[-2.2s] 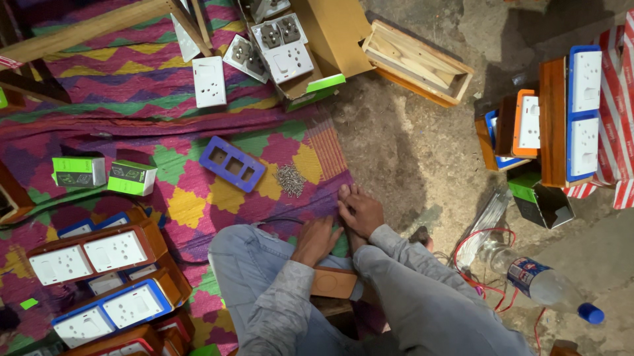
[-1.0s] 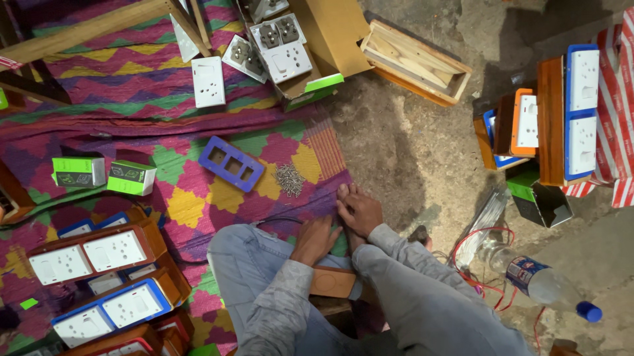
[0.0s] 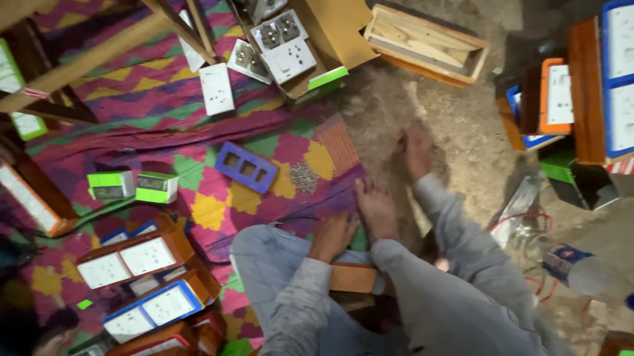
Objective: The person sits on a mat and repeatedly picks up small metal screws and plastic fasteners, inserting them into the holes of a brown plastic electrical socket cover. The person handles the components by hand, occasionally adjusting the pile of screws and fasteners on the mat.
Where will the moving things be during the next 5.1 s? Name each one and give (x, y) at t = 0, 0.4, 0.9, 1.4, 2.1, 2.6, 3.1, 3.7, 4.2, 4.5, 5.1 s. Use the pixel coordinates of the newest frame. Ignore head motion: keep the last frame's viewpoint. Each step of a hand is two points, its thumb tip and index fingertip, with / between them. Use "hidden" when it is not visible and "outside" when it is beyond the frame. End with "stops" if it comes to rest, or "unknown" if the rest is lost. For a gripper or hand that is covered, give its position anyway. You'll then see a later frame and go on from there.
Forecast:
brown plastic socket cover frame: hidden hidden hidden (388, 130) (374, 163) (365, 168) (354, 167) (309, 213) (314, 202) (317, 202) (323, 203)
left hand: (357, 223)/(347, 219) (358, 216)/(351, 215) (351, 205)/(346, 205) (315, 179)/(330, 175) (357, 160)/(360, 158) (346, 156)/(357, 159) (342, 169)/(349, 163) (277, 181)/(287, 188) (283, 172)/(294, 183) (287, 175)/(298, 186) (293, 176)/(305, 187)
right hand: (360, 191)/(362, 183) (365, 193)/(363, 180) (362, 188)/(364, 178) (417, 95)/(406, 102) (361, 144)/(373, 138) (365, 151)/(364, 142) (358, 169)/(354, 152) (389, 144)/(383, 153) (416, 127)/(412, 142) (348, 198)/(358, 185) (358, 190)/(362, 192)

